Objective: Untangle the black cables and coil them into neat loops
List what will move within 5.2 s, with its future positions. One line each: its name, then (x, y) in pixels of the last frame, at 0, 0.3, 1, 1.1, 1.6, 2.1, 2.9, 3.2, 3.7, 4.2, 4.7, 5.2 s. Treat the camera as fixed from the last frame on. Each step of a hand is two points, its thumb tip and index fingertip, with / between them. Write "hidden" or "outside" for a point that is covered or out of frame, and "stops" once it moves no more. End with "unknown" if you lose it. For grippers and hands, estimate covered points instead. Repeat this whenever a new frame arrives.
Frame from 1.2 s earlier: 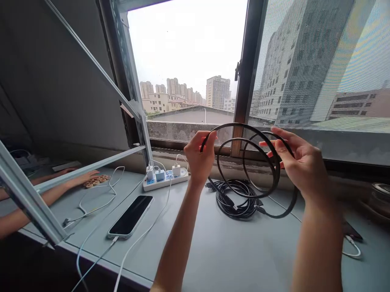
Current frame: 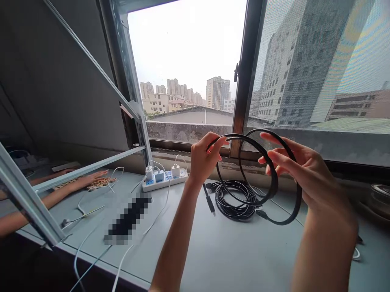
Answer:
thick black cable: (256, 172) (257, 171) (257, 160) (258, 164) (255, 164) (248, 162) (249, 163) (246, 158) (262, 152) (255, 134) (234, 150) (238, 154)
left hand: (225, 138)/(223, 147) (225, 139)/(222, 148) (201, 127)/(203, 137) (221, 132)/(221, 141) (224, 137)/(219, 152) (234, 137)/(225, 153) (228, 142)/(218, 163) (224, 135)/(213, 161) (262, 168)/(261, 203) (234, 137)/(240, 144) (224, 143)/(218, 148) (220, 133)/(221, 154)
right hand: (264, 151)/(260, 136) (269, 147)/(271, 131) (291, 136)/(290, 138) (281, 138)/(280, 135) (292, 131)/(283, 131) (250, 153)/(251, 135) (267, 143)/(273, 134) (258, 139)/(257, 136) (280, 143)/(283, 125) (279, 137)/(282, 121) (244, 144)/(260, 117) (252, 143)/(259, 129)

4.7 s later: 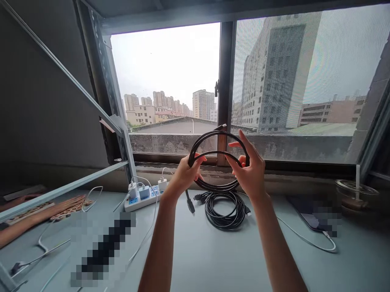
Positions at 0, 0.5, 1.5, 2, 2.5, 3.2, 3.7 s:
thick black cable: (218, 161) (221, 165) (226, 171) (227, 174) (224, 172) (219, 167) (231, 171)
left hand: (209, 155)/(204, 160) (202, 148)/(206, 166) (207, 147)/(209, 141) (219, 150)/(220, 147) (219, 150)/(222, 151) (210, 153)/(211, 150) (209, 154)/(213, 159)
right hand: (227, 156)/(237, 130) (233, 154)/(238, 141) (241, 152)/(237, 141) (236, 150)/(232, 145) (235, 150)/(232, 143) (233, 151)/(235, 151) (243, 160)/(249, 176)

